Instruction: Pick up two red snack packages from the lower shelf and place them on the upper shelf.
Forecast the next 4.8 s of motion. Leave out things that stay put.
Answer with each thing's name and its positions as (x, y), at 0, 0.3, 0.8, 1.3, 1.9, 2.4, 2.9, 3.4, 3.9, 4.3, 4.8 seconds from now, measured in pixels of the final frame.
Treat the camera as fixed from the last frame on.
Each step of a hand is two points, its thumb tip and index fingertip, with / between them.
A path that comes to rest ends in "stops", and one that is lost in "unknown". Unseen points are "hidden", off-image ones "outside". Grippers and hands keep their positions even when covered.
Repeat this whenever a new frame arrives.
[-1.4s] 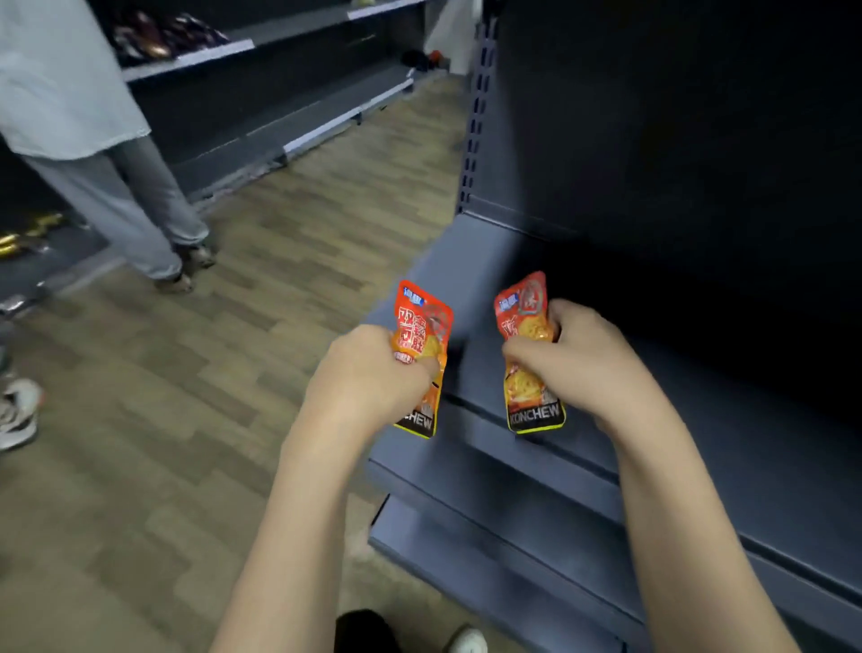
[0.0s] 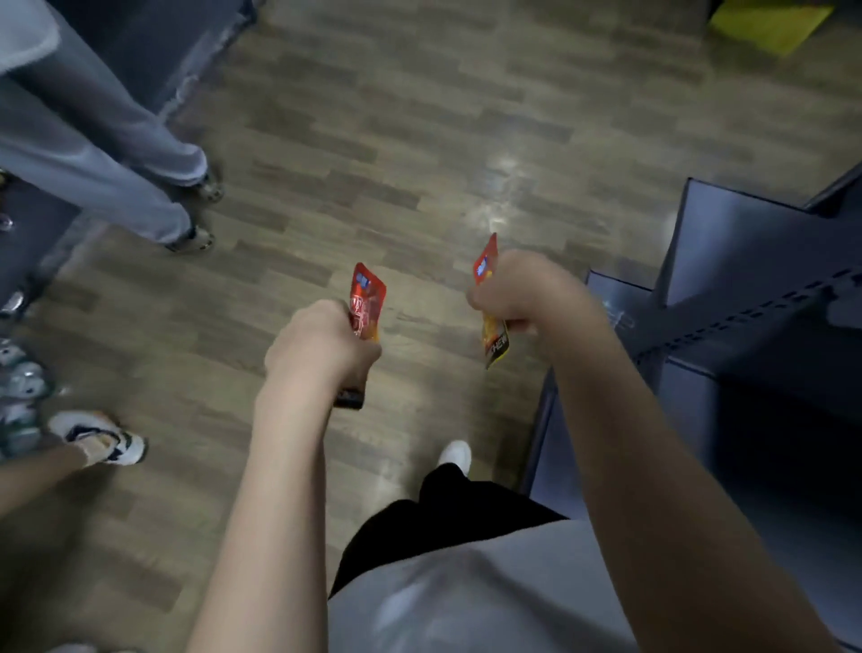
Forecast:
red Konchew snack packet: (361, 334) (393, 226) outside outside outside outside outside outside outside outside outside
red Konchew snack packet: (490, 302) (509, 222) outside outside outside outside outside outside outside outside outside
left hand: (368, 342)/(360, 335) (403, 223)/(389, 224) outside outside outside outside outside outside outside outside outside
right hand: (482, 291)/(493, 310) (500, 219)/(508, 231) outside outside outside outside outside outside outside outside outside

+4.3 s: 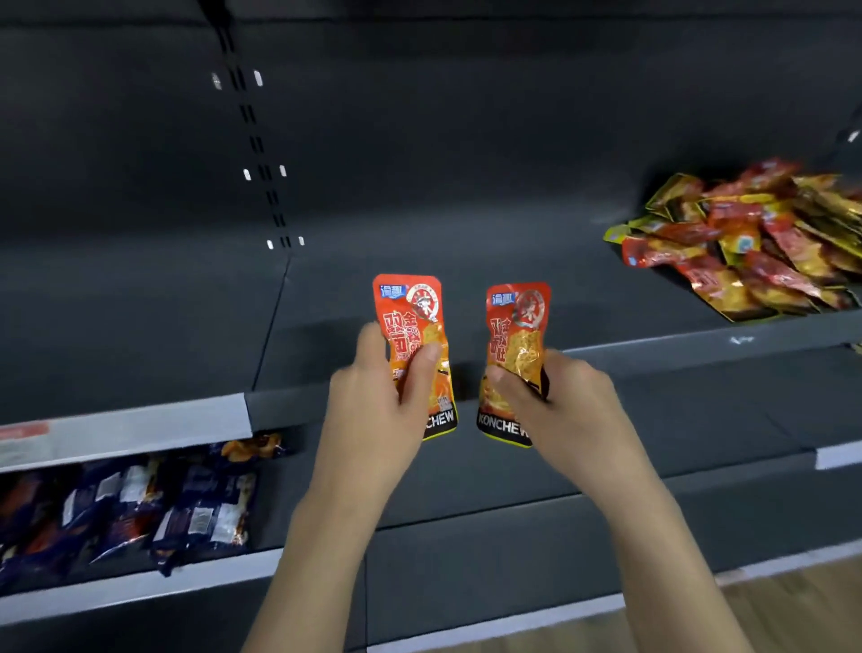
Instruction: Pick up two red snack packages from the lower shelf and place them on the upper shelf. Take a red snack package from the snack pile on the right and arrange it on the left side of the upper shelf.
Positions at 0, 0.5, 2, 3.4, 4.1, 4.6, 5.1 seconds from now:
red Konchew snack packet: (416, 354) (377, 273) (317, 267) hidden hidden hidden hidden
red Konchew snack packet: (513, 362) (468, 267) (361, 255) (326, 276) (334, 266) stops
left hand: (431, 337)/(405, 343) (363, 244)/(357, 280) (278, 232)/(286, 248) (314, 246)/(320, 257) (577, 241)/(583, 250) (678, 249)/(653, 250) (756, 284)/(683, 247)
right hand: (494, 360)/(523, 395) (459, 252)/(468, 277) (357, 232)/(364, 228) (369, 233)/(379, 233) (613, 230)/(612, 224) (723, 228)/(718, 227) (788, 231)/(776, 236)

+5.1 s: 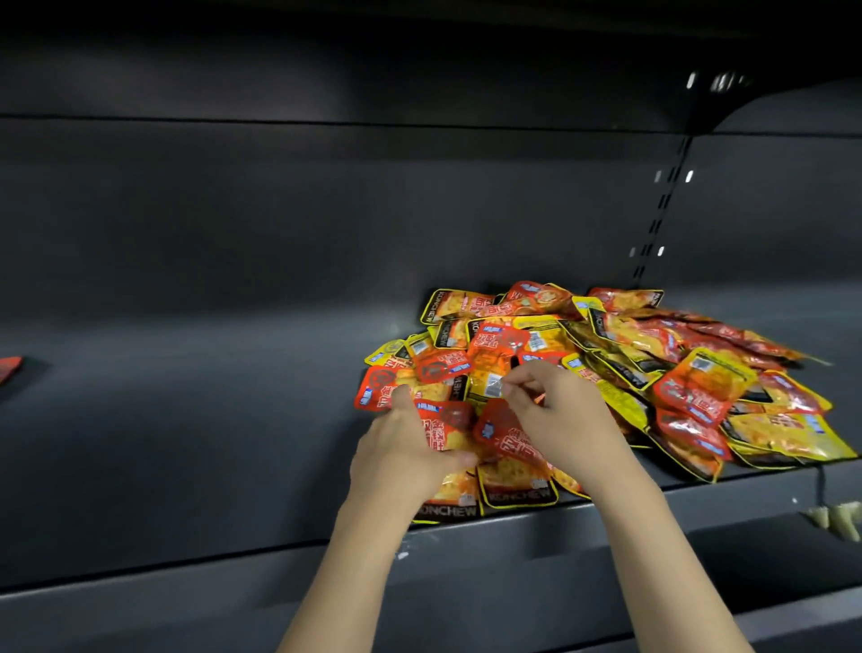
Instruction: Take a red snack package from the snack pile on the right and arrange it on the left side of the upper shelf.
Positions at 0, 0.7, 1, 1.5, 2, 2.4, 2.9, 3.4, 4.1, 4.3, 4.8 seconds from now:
red Konchew snack packet: (447, 460) (440, 446) (422, 456) (341, 453) (40, 434) outside outside outside outside hidden hidden
red Konchew snack packet: (552, 373) (555, 396) (552, 386) (483, 360) (257, 370) (40, 366) (13, 392) (26, 405) outside outside outside
left hand: (476, 451)/(412, 388) (429, 400)/(422, 403) (405, 407)/(398, 414) (331, 403)/(329, 406) (12, 416)/(45, 410) outside outside outside outside outside outside
right hand: (511, 384)/(499, 388) (522, 398)/(572, 399) (532, 383)/(563, 363) (450, 354)/(479, 338) (237, 347)/(241, 358) (23, 352)/(35, 362) (2, 375)/(19, 386) (12, 400)/(25, 401) outside outside outside

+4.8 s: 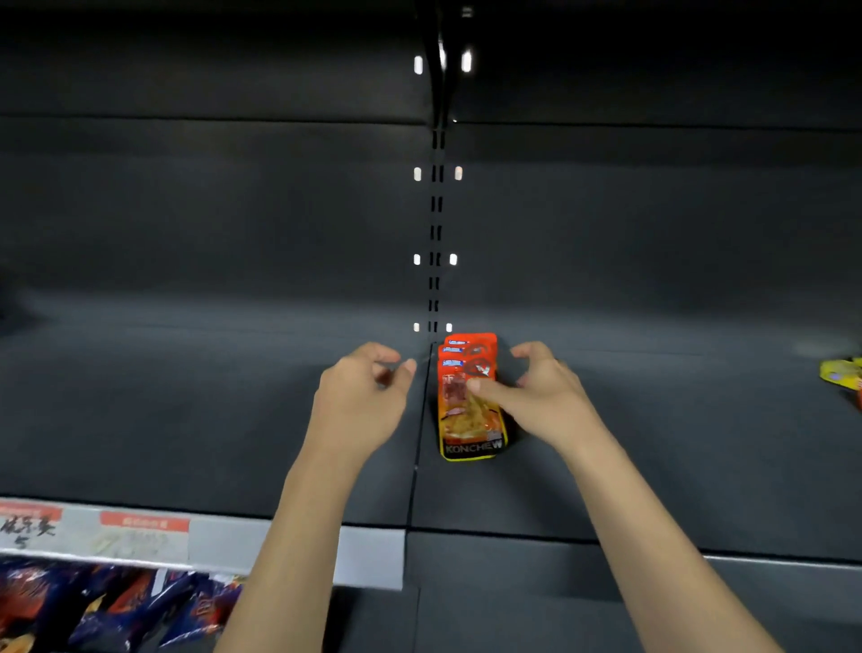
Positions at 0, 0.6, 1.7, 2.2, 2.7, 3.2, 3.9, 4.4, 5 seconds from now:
red Konchew snack packet: outside outside outside outside outside outside outside (577, 536) (504, 416)
red Konchew snack packet: hidden hidden hidden outside outside outside (853, 376) (664, 372) (621, 349)
left hand: (408, 356)/(400, 355) (644, 365)/(647, 378) outside outside outside outside (752, 494)/(750, 476) (511, 473)/(490, 462) (458, 380)/(461, 402)
right hand: (470, 378)/(506, 347) (719, 384)/(725, 390) outside outside outside outside (840, 395)/(857, 368) (659, 384)/(673, 389) (617, 337)/(617, 349)

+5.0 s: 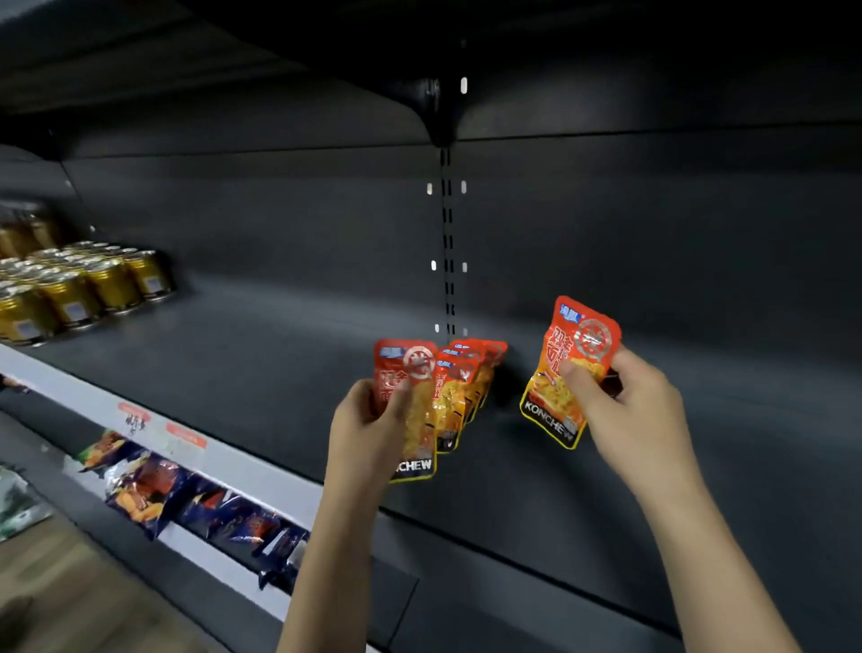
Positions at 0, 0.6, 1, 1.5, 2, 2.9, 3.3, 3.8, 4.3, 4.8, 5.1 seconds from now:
red Konchew snack packet: (407, 409) (425, 420) (409, 425) (405, 380) (405, 380) hidden hidden hidden hidden hidden hidden
red Konchew snack packet: (571, 372) (536, 416) (495, 399) (405, 439) (404, 462) stops
red Konchew snack packet: outside outside outside outside outside outside outside outside outside outside (664, 491)
left hand: (406, 375)/(406, 395) (437, 386)/(421, 392) (419, 377)/(389, 351) (292, 369)/(299, 373) (362, 369)/(367, 373) outside outside outside outside outside (712, 494)/(690, 496)
right hand: (566, 359)/(562, 370) (539, 393)/(544, 396) (504, 375)/(505, 374) (398, 414)/(419, 409) (475, 399)/(501, 399) outside outside outside outside outside outside

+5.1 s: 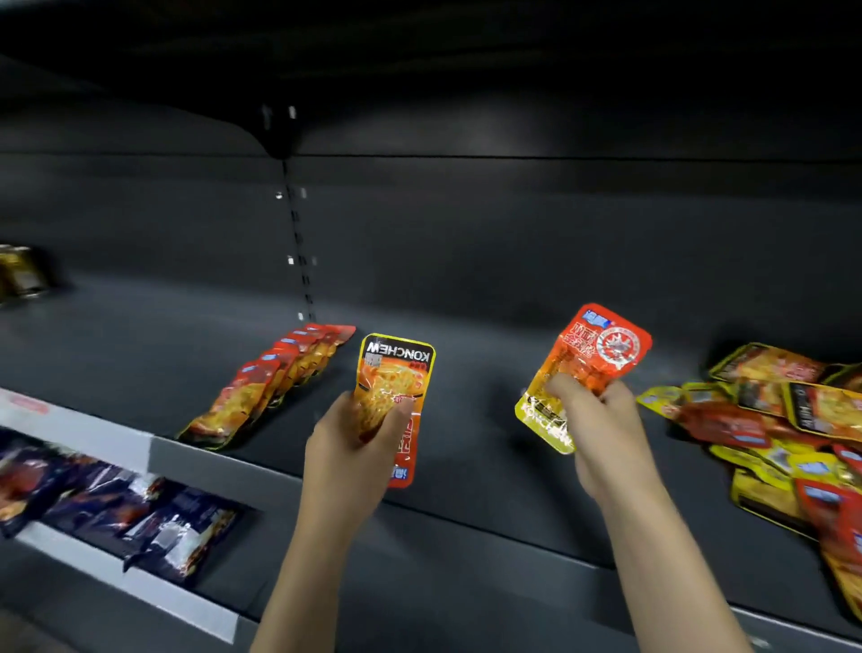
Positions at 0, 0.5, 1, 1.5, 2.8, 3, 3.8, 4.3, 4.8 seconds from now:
red Konchew snack packet: (391, 407) (245, 329) (209, 355) (223, 359) (285, 319) (343, 344) (351, 364) stops
red Konchew snack packet: (583, 377) (407, 332) (367, 352) (361, 344) (376, 362) hidden hidden hidden hidden
left hand: (407, 400)/(398, 404) (231, 333)/(229, 314) (208, 308)/(216, 318) (226, 312)/(231, 313) (283, 283)/(290, 287) (345, 310)/(354, 306) (349, 316)/(360, 326) (463, 321)/(465, 323) (687, 419)/(666, 404)
right hand: (541, 380)/(541, 374) (380, 336)/(389, 316) (348, 314)/(365, 317) (323, 310)/(371, 329) (385, 332)/(411, 331) (413, 337)/(427, 344) (457, 359)/(462, 361) (529, 362)/(538, 354) (796, 418)/(795, 406)

